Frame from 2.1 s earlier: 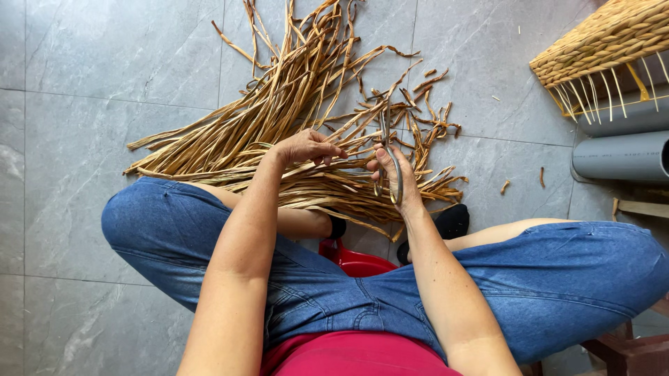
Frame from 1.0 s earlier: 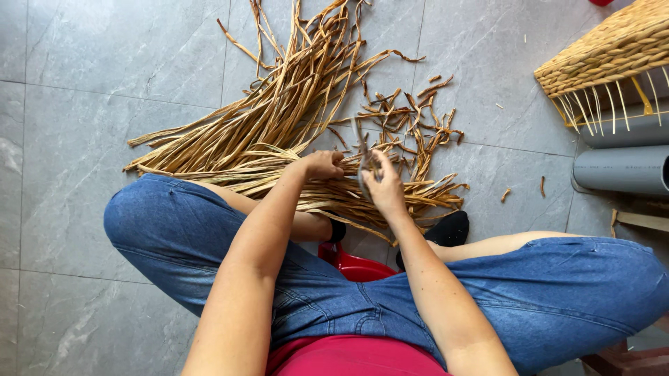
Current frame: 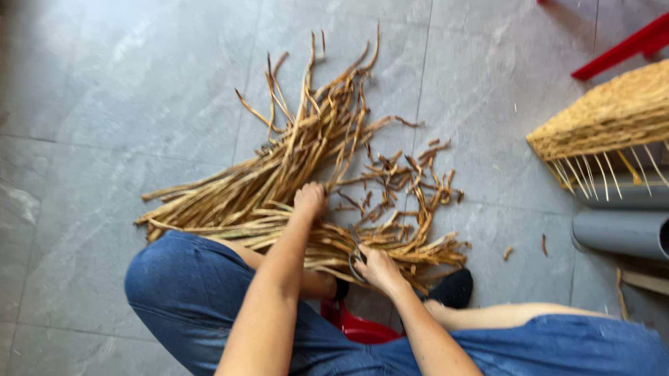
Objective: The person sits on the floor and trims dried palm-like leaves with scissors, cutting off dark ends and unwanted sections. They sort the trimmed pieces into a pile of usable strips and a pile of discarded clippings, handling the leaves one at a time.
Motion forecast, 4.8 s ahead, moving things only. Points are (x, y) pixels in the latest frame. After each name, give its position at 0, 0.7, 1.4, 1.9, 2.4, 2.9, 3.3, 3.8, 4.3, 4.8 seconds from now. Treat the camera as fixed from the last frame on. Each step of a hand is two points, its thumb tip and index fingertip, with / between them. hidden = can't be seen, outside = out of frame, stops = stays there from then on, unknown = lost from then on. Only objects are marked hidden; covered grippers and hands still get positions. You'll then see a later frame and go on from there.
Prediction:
metal scissors: (358, 253) (364, 249) (438, 210) (432, 216) (443, 203) (389, 214) (376, 242) stops
small bunch of dried leaves: (332, 180) (380, 180) (391, 189) (383, 176) (381, 177) (378, 208) hidden hidden hidden hidden
small bunch of dried leaves: hidden hidden hidden hidden hidden hidden hidden (332, 165) (360, 175) (371, 193)
left hand: (330, 197)/(322, 189) (376, 188)/(379, 187) (380, 193)/(381, 198) (367, 181)/(373, 183) (370, 180)/(376, 184) (384, 220)/(387, 211) (325, 153)/(321, 148) (327, 174)/(323, 170) (363, 194)/(359, 186) (361, 201)/(359, 194)
right hand: (356, 262)/(358, 249) (362, 262)/(367, 245) (431, 214)/(427, 205) (431, 215)/(416, 212) (443, 201)/(429, 201) (388, 225)/(391, 208) (377, 253)/(379, 233) stops

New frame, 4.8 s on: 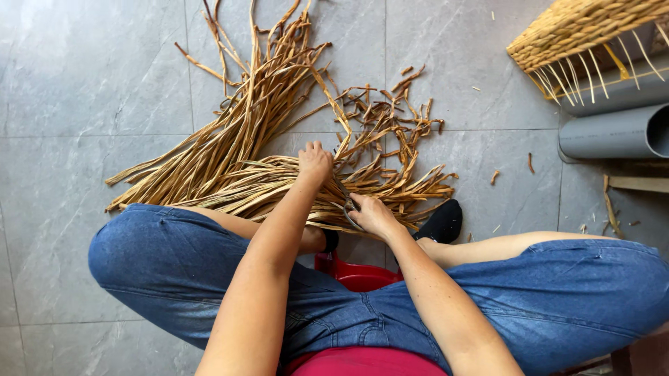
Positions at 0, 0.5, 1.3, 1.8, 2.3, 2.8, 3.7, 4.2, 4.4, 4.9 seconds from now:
metal scissors: (348, 203) (348, 203) (403, 188) (429, 175) (421, 174) (444, 172) (421, 189) (366, 200) (370, 199) (370, 177)
small bunch of dried leaves: (340, 149) (345, 154) (360, 121) (367, 131) (394, 113) (404, 130) (387, 170) hidden hidden hidden
left hand: (330, 161)/(327, 154) (336, 175)/(327, 163) (358, 130)/(358, 135) (364, 144)/(365, 145) (388, 128)/(395, 123) (390, 141)/(402, 142) (387, 173)/(393, 153) (329, 143)/(329, 137) (332, 145)/(329, 135) (332, 150)/(329, 147)
right hand: (350, 213)/(351, 193) (352, 214)/(353, 193) (389, 195)/(392, 179) (421, 174)/(415, 171) (406, 185)/(412, 163) (430, 180)/(435, 156) (410, 173)/(421, 153) (365, 215)/(369, 197) (366, 211)/(374, 193) (365, 185)/(373, 175)

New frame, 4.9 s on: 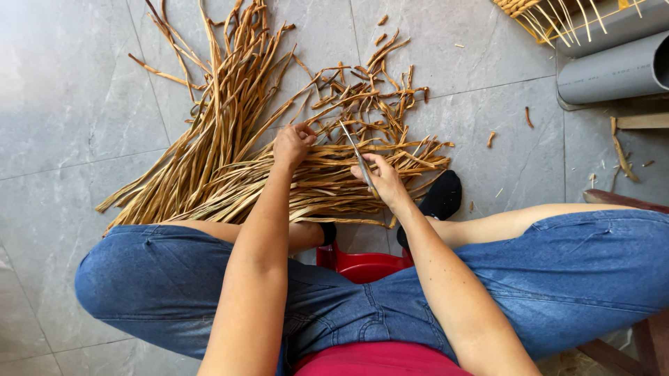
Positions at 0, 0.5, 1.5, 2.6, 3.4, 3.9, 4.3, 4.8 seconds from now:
metal scissors: (359, 160) (354, 153) (344, 187) (382, 229) (377, 201) (397, 211) (533, 238) (582, 288)
large pile of untrimmed dried leaves: (216, 125) (216, 125) (216, 125) (369, 128) (397, 129) stops
pile of trimmed leaf strips: (317, 186) (317, 186) (317, 186) (377, 203) (333, 206) (343, 203) (351, 197) (351, 197)
red plastic stool: (361, 267) (361, 267) (361, 267) (361, 267) (356, 288) (343, 307) stops
left hand: (316, 137)/(313, 134) (308, 136)/(296, 122) (225, 128)/(187, 89) (352, 146)/(363, 119) (342, 134)/(351, 112) (325, 126)/(336, 110) (335, 112)/(346, 101) (321, 97)/(332, 91)
right hand: (353, 169)/(362, 156) (347, 163)/(357, 152) (353, 204)/(348, 184) (383, 238)/(381, 224) (376, 212)/(375, 198) (398, 227)/(394, 207) (517, 240)/(540, 235) (558, 285)/(593, 294)

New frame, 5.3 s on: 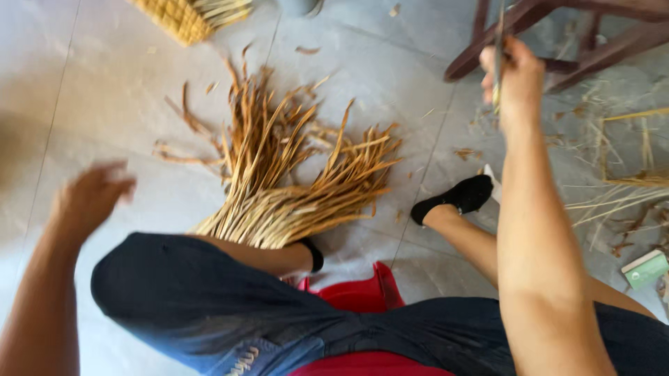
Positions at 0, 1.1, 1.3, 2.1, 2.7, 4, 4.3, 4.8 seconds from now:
metal scissors: (499, 57) (351, 240) (350, 237) (357, 214) (331, 216) (339, 203) stops
small bunch of dried leaves: hidden (276, 143) (297, 165) (304, 151) (302, 159) (299, 161) (301, 157) (302, 156)
left hand: (131, 190)/(134, 182) (272, 170)/(267, 163) (299, 192)/(296, 171) (296, 166)/(302, 175) (297, 176)/(301, 179) (301, 177)/(302, 170) (297, 171)/(300, 170) (298, 170)/(304, 170)
right hand: (488, 57)/(489, 45) (347, 247)/(341, 235) (350, 242)/(344, 231) (349, 235)/(355, 209) (323, 233)/(333, 205) (328, 222)/(336, 203) (324, 224)/(336, 199) (325, 221)/(336, 196)

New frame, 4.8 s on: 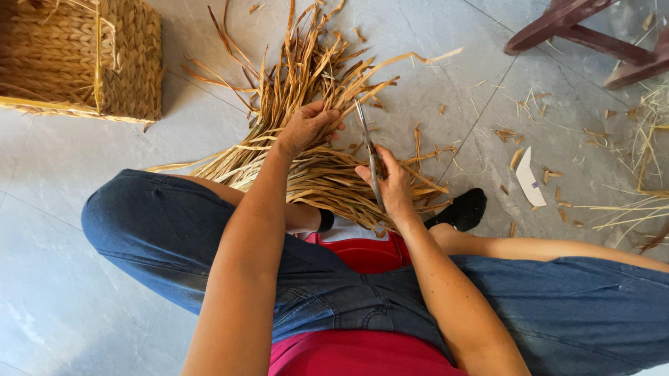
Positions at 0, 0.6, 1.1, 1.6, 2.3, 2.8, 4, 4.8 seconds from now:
metal scissors: (369, 151) (366, 152) (366, 153) (364, 153) (362, 153) (363, 157) (384, 149) (403, 154)
small bunch of dried leaves: (341, 98) (341, 109) (344, 114) (347, 115) (353, 120) (355, 121) (363, 124) (360, 115)
left hand: (334, 113)/(339, 115) (336, 116)/(346, 122) (341, 123)/(349, 128) (341, 122)/(345, 127) (341, 135)/(348, 136) (345, 132)/(351, 133) (348, 138)/(355, 126) (341, 129)/(347, 116)
right hand: (357, 169)/(371, 147) (355, 173)/(370, 150) (356, 175)/(372, 152) (352, 176)/(369, 151) (352, 176)/(368, 152) (352, 178)/(362, 155) (370, 165)/(385, 150) (389, 157)/(393, 149)

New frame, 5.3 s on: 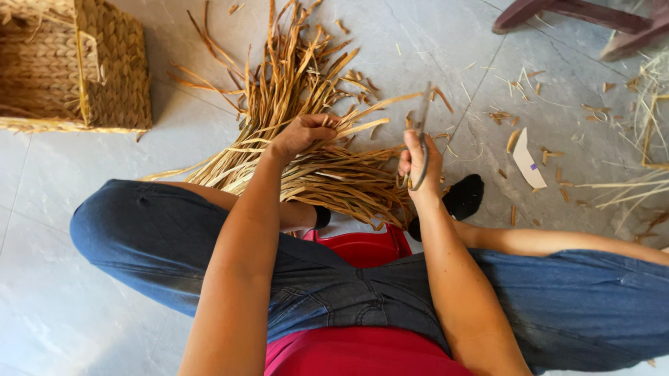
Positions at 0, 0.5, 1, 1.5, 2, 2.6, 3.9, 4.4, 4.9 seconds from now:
metal scissors: (421, 141) (354, 167) (346, 192) (351, 188) (364, 176) (339, 151) (337, 146) (336, 146) (377, 129)
small bunch of dried leaves: (350, 122) (338, 156) hidden hidden hidden hidden hidden hidden hidden
small bunch of dried leaves: hidden hidden (312, 116) (313, 102) (305, 97) (306, 104) (320, 110) (334, 115) (341, 115)
left hand: (335, 132)/(343, 121) (329, 154)/(332, 141) (302, 132)/(295, 121) (314, 125)/(312, 126) (308, 115)/(316, 117) (303, 124)/(314, 123) (313, 126)/(327, 133) (319, 136)/(329, 137) (323, 138)/(330, 135)
right hand: (410, 132)/(407, 137) (353, 175)/(356, 154) (347, 203)/(347, 185) (350, 198)/(351, 180) (360, 180)/(364, 165) (337, 174)/(346, 149) (331, 168)/(344, 142) (330, 166)/(341, 142) (371, 133)/(367, 127)

